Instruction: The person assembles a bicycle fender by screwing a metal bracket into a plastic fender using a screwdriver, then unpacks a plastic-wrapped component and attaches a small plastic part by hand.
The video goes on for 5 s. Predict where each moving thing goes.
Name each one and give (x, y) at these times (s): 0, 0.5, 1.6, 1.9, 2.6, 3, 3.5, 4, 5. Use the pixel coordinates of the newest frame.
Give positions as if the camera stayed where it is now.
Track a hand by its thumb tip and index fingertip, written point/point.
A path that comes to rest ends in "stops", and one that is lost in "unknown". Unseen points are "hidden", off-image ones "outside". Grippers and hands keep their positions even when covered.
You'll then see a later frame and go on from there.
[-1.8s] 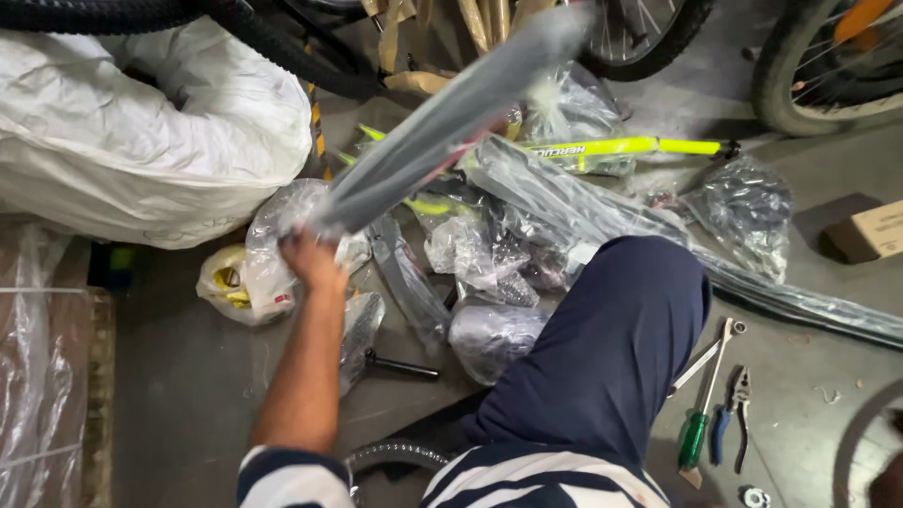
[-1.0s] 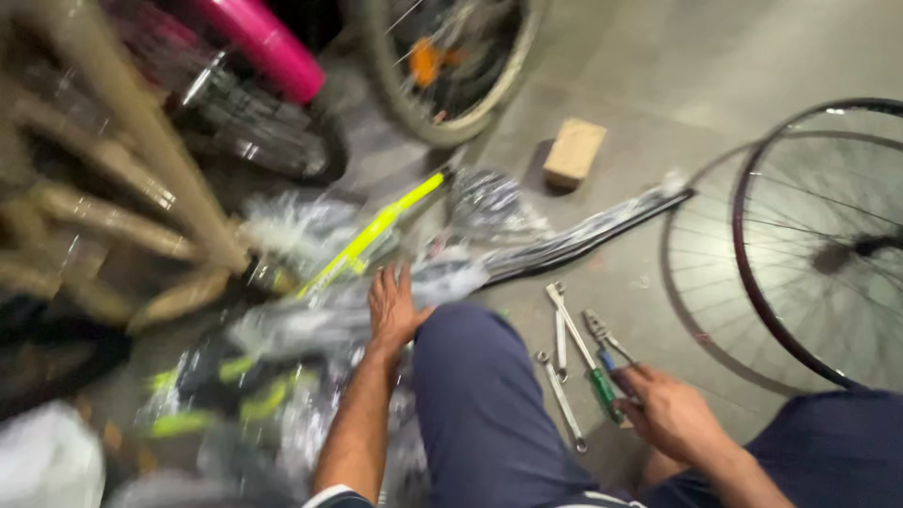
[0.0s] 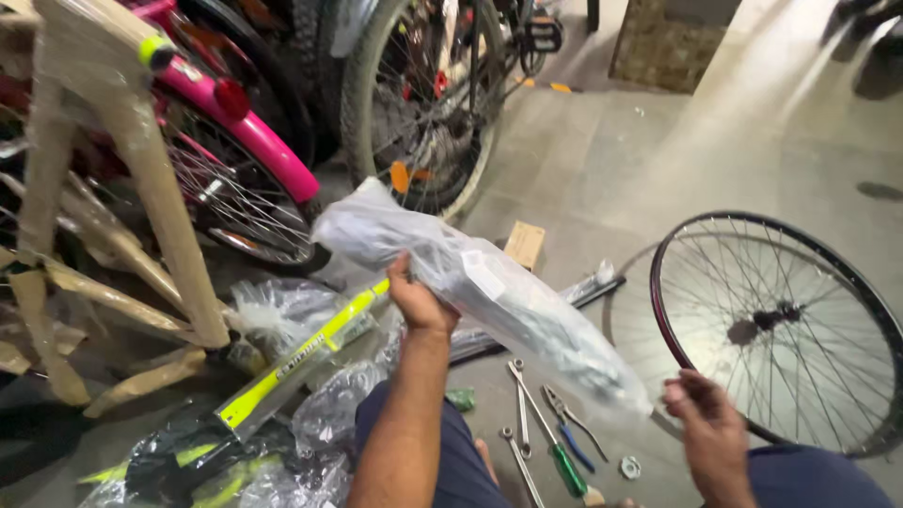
black plastic fender: (487, 296) (504, 311) (710, 363) (737, 374) (701, 374) (699, 369) (476, 301) (432, 477) (457, 495)
clear plastic bag with white label: (473, 285) (485, 298) (418, 288) (392, 344) (388, 350) stops
clear plastic sleeve: hidden hidden (702, 359) (717, 366) (490, 303) (433, 337) stops
green-handled screwdriver: (553, 440) (553, 440) (553, 440) (553, 440) (553, 440) (553, 440) (553, 440) (530, 450) outside
left hand: (402, 252)/(426, 225) (403, 257)/(443, 230) (324, 309)/(317, 307) (273, 388)/(246, 383) (357, 285)/(363, 285) (340, 360)/(303, 349) (469, 290)/(450, 270) (445, 489)/(440, 465) outside/(447, 493)
right hand: (677, 392)/(681, 375) (641, 422)/(644, 397) outside outside outside outside (666, 371)/(658, 354) (548, 497)/(543, 495) outside

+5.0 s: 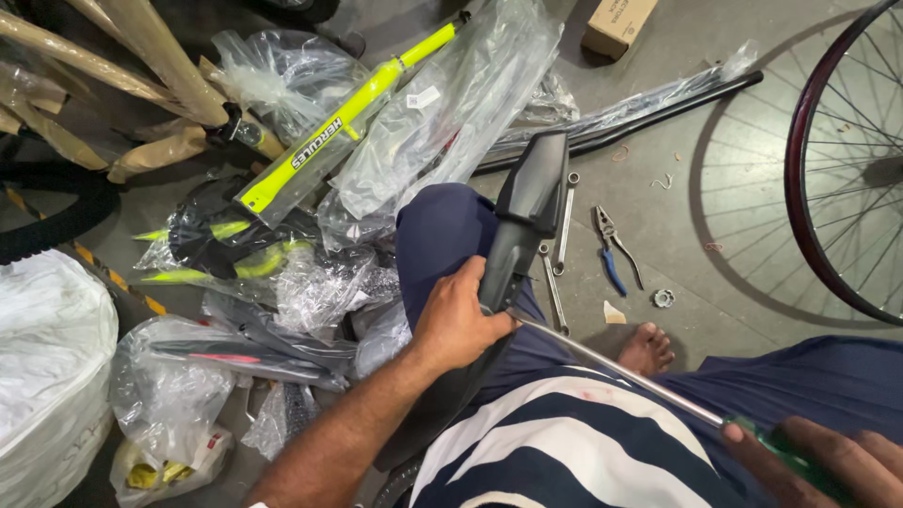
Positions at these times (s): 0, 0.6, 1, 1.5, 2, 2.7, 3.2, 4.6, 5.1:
green-handled screwdriver: (691, 409) (691, 410) (680, 411) (685, 421) (690, 411) (697, 415) (706, 417) (672, 412) (660, 412)
left hand: (516, 317)/(484, 289) (515, 330)/(489, 300) (510, 319)/(477, 296) (512, 324)/(480, 303) (514, 324)/(482, 301) (519, 324)/(486, 304) (505, 331)/(497, 309) (512, 318)/(488, 288) (515, 313)/(494, 287)
right hand: (752, 458)/(735, 429) (748, 454)/(722, 426) (750, 468)/(728, 418) (757, 489)/(730, 424) (749, 471)/(730, 421) (770, 472)/(749, 419) (761, 474)/(743, 428) (726, 450)/(709, 417) (734, 480)/(695, 442)

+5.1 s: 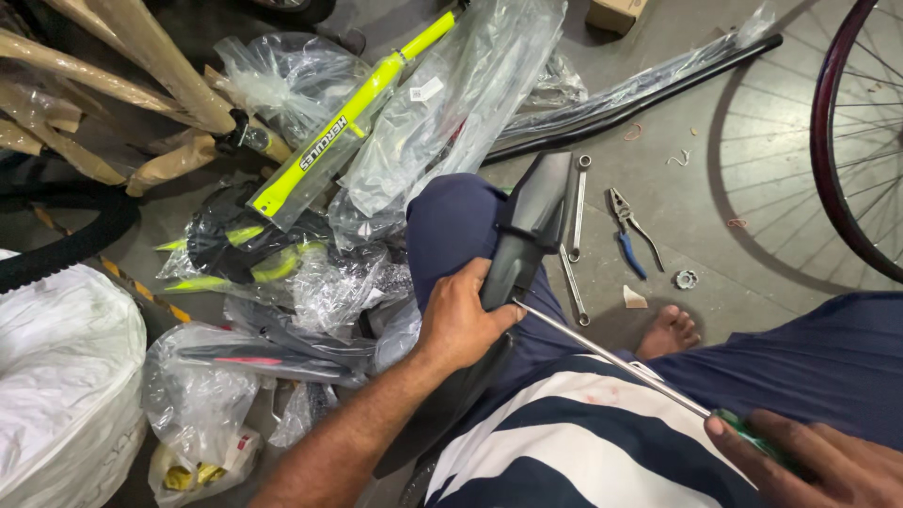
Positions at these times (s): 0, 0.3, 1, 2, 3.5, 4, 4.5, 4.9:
green-handled screwdriver: (677, 398) (680, 402) (706, 405) (685, 385) (745, 363) (701, 404) (701, 403) (710, 408)
left hand: (518, 309)/(495, 284) (522, 310)/(494, 286) (525, 309)/(501, 265) (521, 307)/(496, 272) (523, 334)/(503, 266) (523, 323)/(489, 273) stops
right hand: (757, 466)/(715, 428) (757, 467)/(719, 441) (750, 461)/(737, 403) (756, 447)/(741, 396) (807, 434)/(799, 375) (776, 458)/(750, 420) (799, 481)/(764, 419) (789, 481)/(771, 441)

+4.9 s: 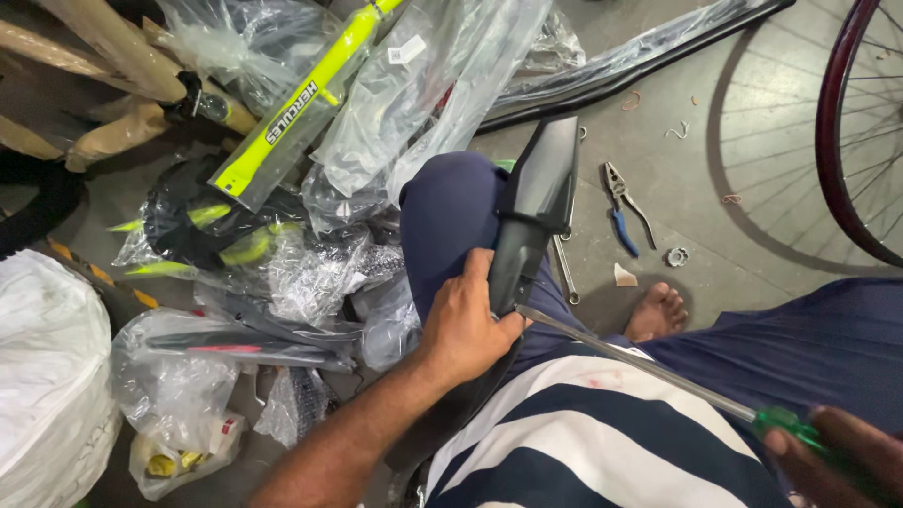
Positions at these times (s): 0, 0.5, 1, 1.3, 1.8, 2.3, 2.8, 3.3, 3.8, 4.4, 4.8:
black plastic fender: (505, 296) (507, 297) (513, 302) (506, 283) (531, 122) (509, 210) (490, 284) (495, 288) (505, 289) (508, 290) (508, 279)
green-handled screwdriver: (713, 398) (714, 411) (702, 424) (738, 377) (616, 169) (599, 219) (581, 275) stops
blue-handled pliers: (624, 203) (624, 203) (624, 203) (624, 203) (624, 203) (624, 203) (682, 194) (620, 294) (593, 282) (609, 298) (601, 269)
left hand: (525, 313)/(495, 262) (525, 312)/(497, 256) (520, 314)/(497, 261) (518, 321)/(495, 258) (529, 234)/(524, 162) unknown
right hand: (784, 465)/(769, 428) (772, 464)/(764, 425) (758, 470)/(754, 424) (834, 417)/(815, 372) (634, 223)/(623, 206) (638, 185)/(636, 186) (662, 235)/(667, 205) (644, 344)/(643, 297) (641, 346)/(628, 279) (635, 346)/(630, 291) (657, 329)/(632, 265)

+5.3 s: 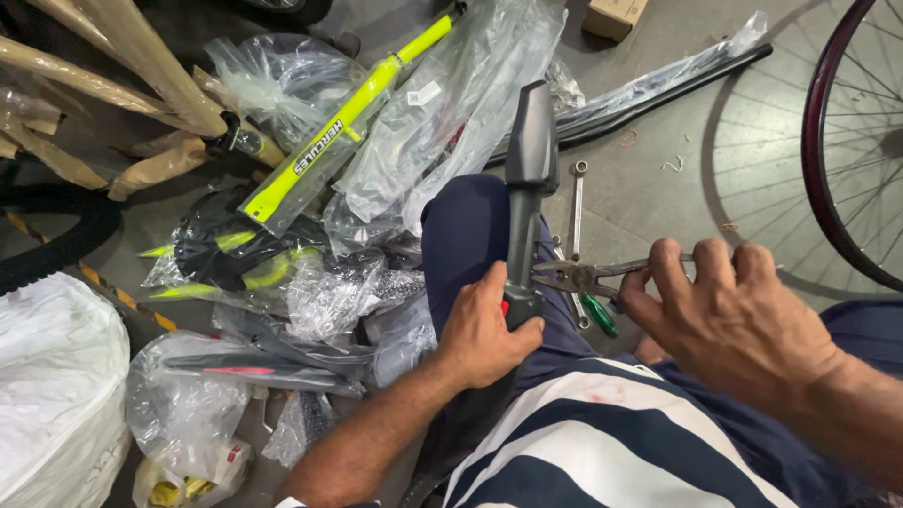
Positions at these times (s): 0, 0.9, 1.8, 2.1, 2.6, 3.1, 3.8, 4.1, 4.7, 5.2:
black plastic fender: (518, 286) (520, 287) (501, 67) (732, 75) (840, 95) (895, 82) (893, 65) (870, 105) (743, 261) (709, 283)
clear plastic sleeve: (487, 102) (487, 102) (487, 102) (487, 102) (550, 7) (525, 55) (617, 28) (696, 38) (657, 66) (630, 66)
blue-handled pliers: (595, 277) (610, 265) (627, 262) stops
left hand: (540, 321)/(508, 295) (540, 321)/(513, 294) (551, 71)/(507, 42) (620, 69)/(605, 52) (555, 75)/(581, 56) (531, 138)/(526, 121) (610, 54)/(595, 54) (666, 27)/(649, 9) (653, 26)/(640, 24) (667, 95)/(662, 87)
right hand: (644, 345)/(652, 276) (658, 336)/(645, 269) (632, 243)/(649, 173) (685, 235)/(757, 181) (719, 208)/(753, 198) (744, 206)/(776, 198) (755, 215)/(781, 197) (798, 305)/(812, 249) (805, 392)/(848, 348) (809, 414)/(855, 363)

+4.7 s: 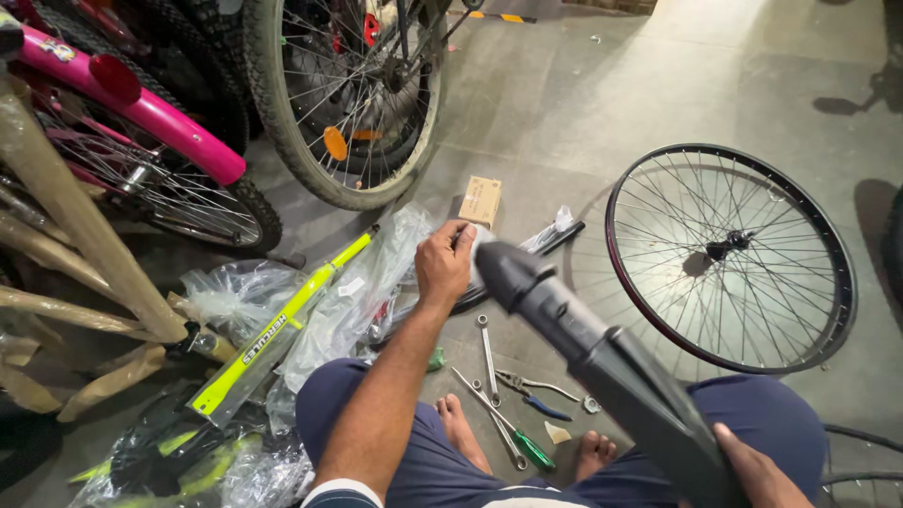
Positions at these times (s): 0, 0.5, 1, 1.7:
black plastic fender: (621, 370) (589, 389) (607, 358) (573, 354)
clear plastic sleeve: (473, 247) (458, 249) (506, 272) (520, 293)
left hand: (474, 226)/(469, 226) (497, 261)/(495, 257) (526, 303)/(526, 296) (558, 335)/(561, 336)
right hand: (714, 477)/(721, 424) (706, 489)/(702, 426) (664, 489)/(689, 404) (615, 460)/(634, 384)

